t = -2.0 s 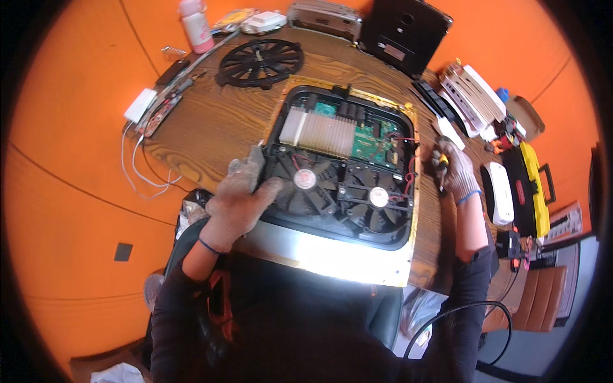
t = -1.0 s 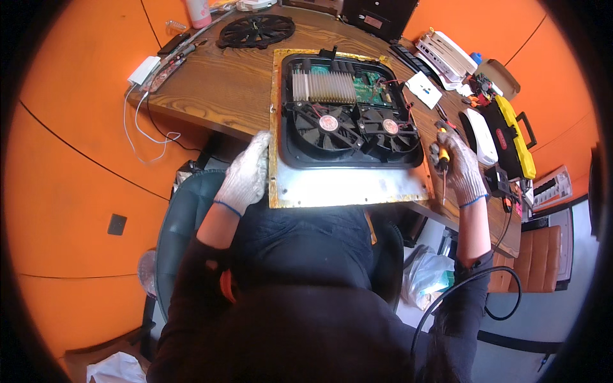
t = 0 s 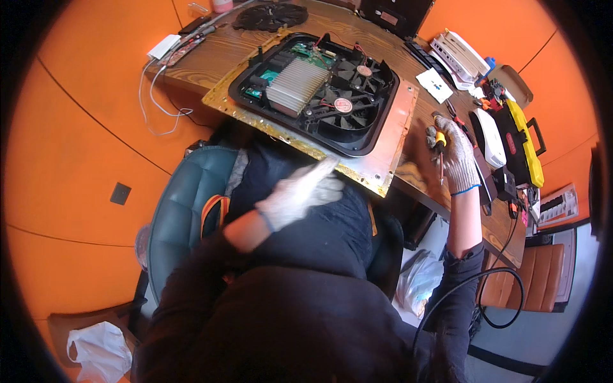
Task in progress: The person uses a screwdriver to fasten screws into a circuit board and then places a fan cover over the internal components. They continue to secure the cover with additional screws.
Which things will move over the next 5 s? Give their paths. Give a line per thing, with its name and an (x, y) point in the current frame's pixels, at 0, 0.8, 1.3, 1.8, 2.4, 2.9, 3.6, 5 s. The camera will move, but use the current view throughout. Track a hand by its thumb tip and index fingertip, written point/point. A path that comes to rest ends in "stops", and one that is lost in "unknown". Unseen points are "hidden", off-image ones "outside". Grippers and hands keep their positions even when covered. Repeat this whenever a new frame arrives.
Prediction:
opened induction cooker with circuit board and fans: (314, 94) (318, 114) (414, 143) (403, 133) (326, 111) (335, 113) (339, 103) (341, 87)
yellow-handled screwdriver: (440, 146) (429, 95) (442, 101) (454, 107) (426, 105) (437, 69) (441, 91) (449, 113)
left hand: (319, 161)/(330, 172) (210, 105)/(217, 107) (234, 140)/(245, 152) (220, 137)/(225, 135) (224, 176)/(236, 162) (293, 184)/(300, 187) (337, 189)/(345, 187) (327, 124)/(330, 94)
right hand: (441, 119)/(437, 119) (425, 87)/(423, 92) unknown

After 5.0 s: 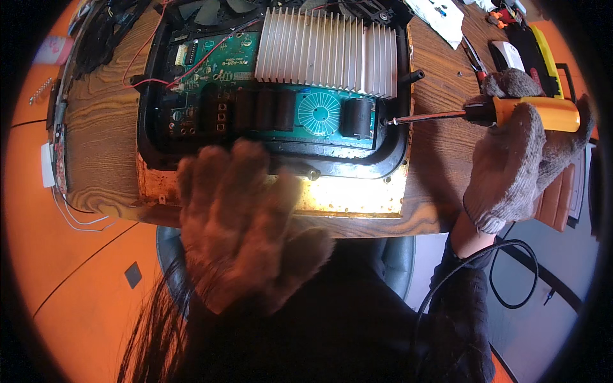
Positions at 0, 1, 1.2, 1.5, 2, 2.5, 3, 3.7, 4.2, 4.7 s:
yellow-handled screwdriver: (503, 111) (481, 116) (479, 116) (474, 119) (459, 137) (492, 121) (522, 127) (515, 119) (521, 147) (523, 157)
left hand: (292, 229)/(270, 172) (335, 154)/(342, 89) (330, 156)/(341, 89) (331, 155)/(343, 91) (332, 148)/(332, 97) (367, 132)/(359, 98) (401, 132)/(382, 85) (399, 134)/(381, 85) (398, 155)/(386, 101) (395, 153)/(386, 99)
right hand: (526, 118)/(556, 97) (504, 132)/(526, 103) (502, 133)/(522, 103) (504, 134)/(521, 102) (499, 130)/(512, 97) (490, 112)/(494, 80) (501, 101)/(495, 68) (500, 107)/(488, 75) (505, 147)/(490, 120) (510, 155)/(495, 133)

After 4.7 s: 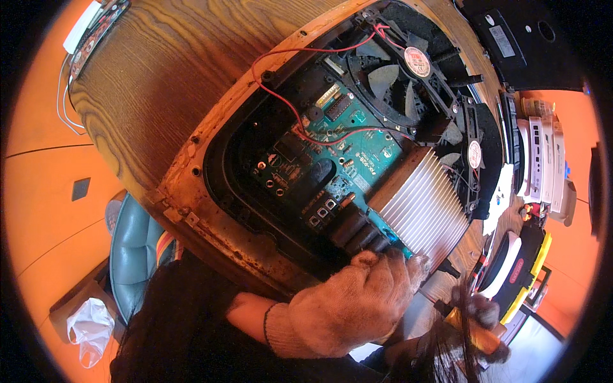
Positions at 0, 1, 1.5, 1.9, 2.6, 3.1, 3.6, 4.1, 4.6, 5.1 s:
yellow-handled screwdriver: (462, 324) (455, 326) (445, 317) (444, 321) (440, 325) (447, 319) (438, 323) (438, 326) (439, 325) (450, 315)
left hand: (390, 291)/(413, 255) (390, 287)/(410, 253) (384, 283)/(406, 252) (382, 282)/(403, 252) (382, 282)/(407, 251) (385, 283)/(407, 252) (385, 283)/(407, 252) (386, 283)/(407, 252) (386, 282)/(410, 252) (363, 272)/(402, 240)
right hand: (454, 319)/(455, 295) (441, 311)/(448, 290) (430, 303)/(440, 287) (420, 314)/(431, 297) (419, 317)/(429, 299) (418, 317)/(426, 299) (408, 316)/(413, 299) (408, 318)/(411, 301) (415, 314)/(422, 294) (458, 325)/(480, 302)

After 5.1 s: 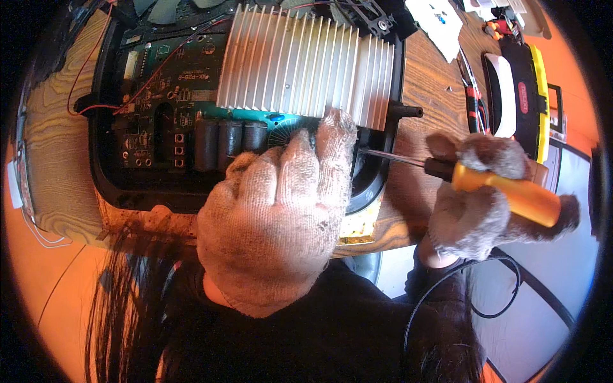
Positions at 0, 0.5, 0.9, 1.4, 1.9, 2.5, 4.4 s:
yellow-handled screwdriver: (469, 179) (456, 178) (441, 217) (493, 154) (452, 117) (446, 112) (24, 213)
left hand: (315, 182)/(324, 120) (306, 183)/(324, 118) (306, 175)/(315, 126) (350, 257)/(353, 179) unknown
right hand: (485, 189)/(500, 148) (483, 190)/(499, 157) (409, 233)/(413, 189) (525, 165)/(539, 128) (470, 109)/(455, 82) (466, 98)/(443, 73) unknown

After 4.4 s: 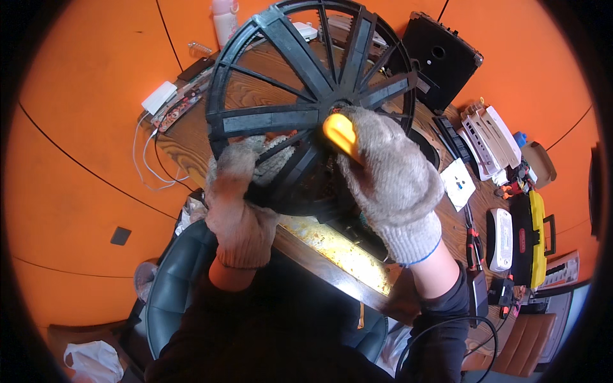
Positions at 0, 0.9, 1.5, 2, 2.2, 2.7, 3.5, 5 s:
yellow-handled screwdriver: (345, 142) (474, 212) (480, 255) (392, 226) (372, 225) (478, 186) (448, 189) (445, 220)
round black spoked fan cover: (330, 103) (365, 136) (386, 133) (399, 137) (386, 150) (378, 163) (375, 174) (377, 175)
left hand: (222, 160)/(243, 144) (266, 187)/(270, 151) (264, 157)/(273, 120) (338, 148)/(352, 129) (333, 178)/(356, 162) (321, 205)/(340, 179) (279, 84)/(294, 74) (288, 139)/(316, 117)
right hand: (337, 152)/(347, 107) (475, 200)/(470, 175) (479, 220)/(475, 192) (395, 233)/(395, 209) (381, 230)/(375, 208) (460, 190)/(469, 170) (433, 189)/(446, 179) (431, 236)/(440, 211)

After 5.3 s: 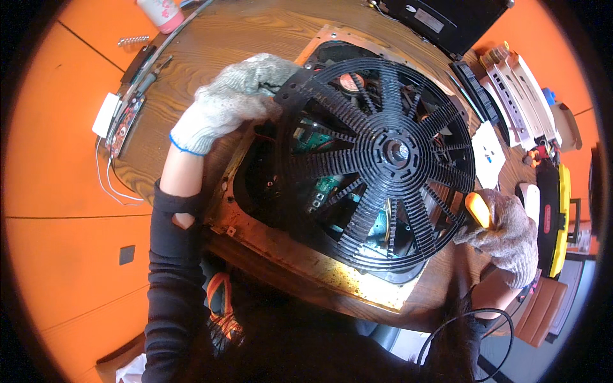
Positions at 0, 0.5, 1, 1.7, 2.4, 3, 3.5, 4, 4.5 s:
yellow-handled screwdriver: (478, 213) (478, 216) (483, 207) (482, 201) (474, 146) (503, 151) (532, 164) (527, 163) (498, 153)
round black spoked fan cover: (395, 153) (400, 152) (405, 147) (387, 150) (378, 143) (403, 101) (252, 29) (251, 63) (272, 107)
left hand: (271, 113)/(286, 77) (270, 104)/(281, 85) (264, 84)/(278, 72) (261, 84)/(256, 74) (247, 147)/(233, 143) (203, 128)/(202, 79) (100, 81)/(146, 56) (113, 103)/(158, 83) (141, 107)/(178, 91)
right hand: (461, 237)/(475, 201) (463, 249)/(475, 208) (464, 228)/(476, 193) (462, 239)/(470, 202) (456, 149)/(460, 145) (507, 143)/(497, 123) (536, 140)/(520, 128) (530, 143)/(517, 128) (497, 146)/(476, 132)

